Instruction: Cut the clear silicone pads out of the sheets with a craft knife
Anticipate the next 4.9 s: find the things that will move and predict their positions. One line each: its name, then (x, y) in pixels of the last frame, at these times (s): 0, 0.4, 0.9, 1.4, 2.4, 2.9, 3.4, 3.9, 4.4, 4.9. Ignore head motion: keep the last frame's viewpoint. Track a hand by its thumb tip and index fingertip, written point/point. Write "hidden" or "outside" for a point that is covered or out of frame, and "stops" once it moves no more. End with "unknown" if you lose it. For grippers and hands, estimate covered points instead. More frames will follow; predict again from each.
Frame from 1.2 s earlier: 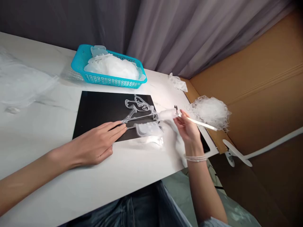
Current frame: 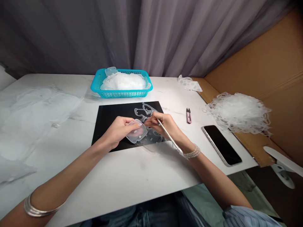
white craft knife: (169, 136) (173, 129) (174, 126) (177, 130) (183, 126) (191, 121) (175, 132) (179, 137) (156, 144) (155, 158)
mostly cut-out clear silicone sheet: (149, 123) (151, 124) (151, 124) (150, 127) (150, 127) (150, 127) (149, 124) (145, 124) (139, 124) (139, 124)
clear silicone pad: (136, 131) (131, 128) (134, 131) (146, 120) (115, 90) hidden hidden hidden hidden hidden
clear silicone pad: (151, 138) (151, 138) (151, 138) (151, 138) (151, 138) (151, 138) (146, 136) (141, 131) (134, 129) (134, 129)
left hand: (144, 123)/(142, 129) (134, 119)/(135, 121) (134, 120)/(138, 122) (129, 115)/(135, 116) (112, 90)/(115, 82) (115, 95)/(117, 82) (138, 147)/(141, 131) (133, 150)/(138, 139) (133, 152)/(137, 141) (134, 152)/(138, 140)
right hand: (148, 124)/(160, 124) (155, 116)/(165, 120) (146, 122)/(160, 121) (151, 118)/(164, 122) (160, 112)/(172, 118) (178, 104)/(168, 109) (154, 125)/(151, 124) (153, 127)/(153, 126) (137, 136)/(138, 140) (137, 141)/(137, 146)

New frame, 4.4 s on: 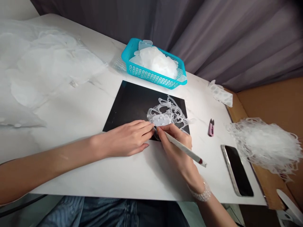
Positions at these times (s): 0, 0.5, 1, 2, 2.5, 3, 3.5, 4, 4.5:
white craft knife: (181, 147) (178, 163) (161, 161) (252, 166) (202, 140) (216, 142) (203, 142) (208, 141) (191, 146)
mostly cut-out clear silicone sheet: (168, 115) (168, 115) (168, 115) (187, 121) (179, 115) (177, 116) (177, 113) (180, 116) (177, 113)
clear silicone pad: (160, 119) (160, 119) (160, 119) (197, 121) (160, 129) (159, 124) (159, 126) (163, 129) (161, 130)
left hand: (149, 144)/(155, 133) (148, 144)/(155, 133) (145, 143)/(150, 136) (169, 113)/(170, 126) (171, 124)/(167, 129) (168, 116)/(167, 119) (172, 128)/(167, 128) (171, 135)/(171, 137) (168, 135)/(166, 139)
right hand: (159, 129)/(158, 133) (159, 134)/(157, 140) (155, 134)/(150, 125) (204, 131)/(202, 122) (174, 122)/(189, 126) (183, 123)/(201, 131) (171, 128)/(186, 128) (180, 129)/(189, 125) (168, 136)/(180, 133)

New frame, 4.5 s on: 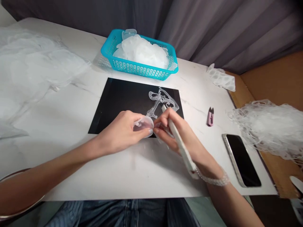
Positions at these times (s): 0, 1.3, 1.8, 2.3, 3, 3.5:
white craft knife: (179, 140) (217, 143) (210, 134) (209, 136) (202, 137) (193, 132)
clear silicone pad: (144, 126) (147, 123) (155, 120) (157, 116) (151, 115) (147, 27)
left hand: (154, 130)/(153, 135) (154, 115)/(159, 112) (153, 119)/(159, 110) (149, 114)/(152, 105) (149, 113)/(157, 112) (139, 17)/(148, 3)
right hand: (155, 131)/(166, 128) (166, 120)/(187, 126) (168, 117)/(188, 119) (169, 116)/(187, 123) (173, 108)/(188, 119) (180, 105)/(189, 117)

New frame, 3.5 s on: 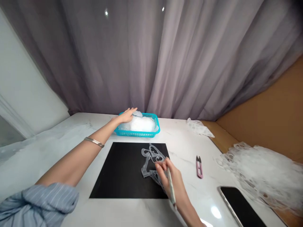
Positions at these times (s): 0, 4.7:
white craft knife: (171, 186) (187, 150)
left hand: (133, 113)/(137, 106) (144, 170)/(148, 164)
right hand: (158, 162)/(167, 171) (174, 140)/(172, 138)

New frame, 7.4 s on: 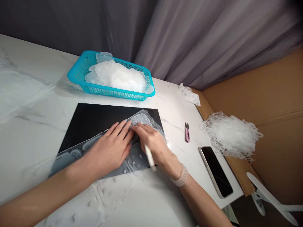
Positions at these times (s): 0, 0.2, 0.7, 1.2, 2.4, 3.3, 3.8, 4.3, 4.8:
white craft knife: (149, 154) (193, 119) (196, 166) (175, 135) (188, 146) (210, 149) (192, 146) (209, 136) (208, 134)
clear silicone pad: (141, 120) (164, 115) (137, 132) (140, 138) (139, 146) (135, 142) (137, 145) (107, 81) hidden
left hand: (130, 143)/(133, 129) (129, 142)/(135, 128) (137, 115)/(144, 125) (148, 134)/(145, 135) (137, 130)/(146, 135) (133, 127)/(149, 129) (132, 123)/(147, 126) (111, 89)/(118, 68) (133, 100)/(139, 80)
right hand: (139, 130)/(131, 127) (177, 114)/(173, 113) (164, 134)/(149, 130) (152, 127)/(167, 130) (155, 141)/(174, 141) (175, 128)/(189, 138) (158, 139)/(176, 140) (195, 114)/(188, 123) (204, 113)/(186, 112)

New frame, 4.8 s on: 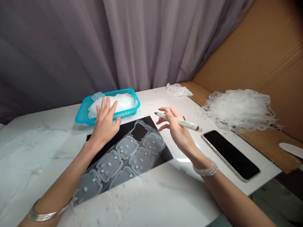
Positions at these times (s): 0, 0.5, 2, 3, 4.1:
white craft knife: (179, 122) (173, 159) (182, 141) (169, 150) (166, 160)
clear silicone pad: (154, 143) (154, 143) (154, 140) (134, 153) (136, 153)
left hand: (121, 119)/(120, 103) (143, 167)/(149, 153) (140, 166)/(147, 152) (140, 151)/(143, 149) (144, 160)/(147, 157)
right hand: (165, 107)/(158, 111) (153, 152)/(149, 150) (165, 136)/(161, 134) (145, 149)/(158, 144) (147, 157)/(154, 155)

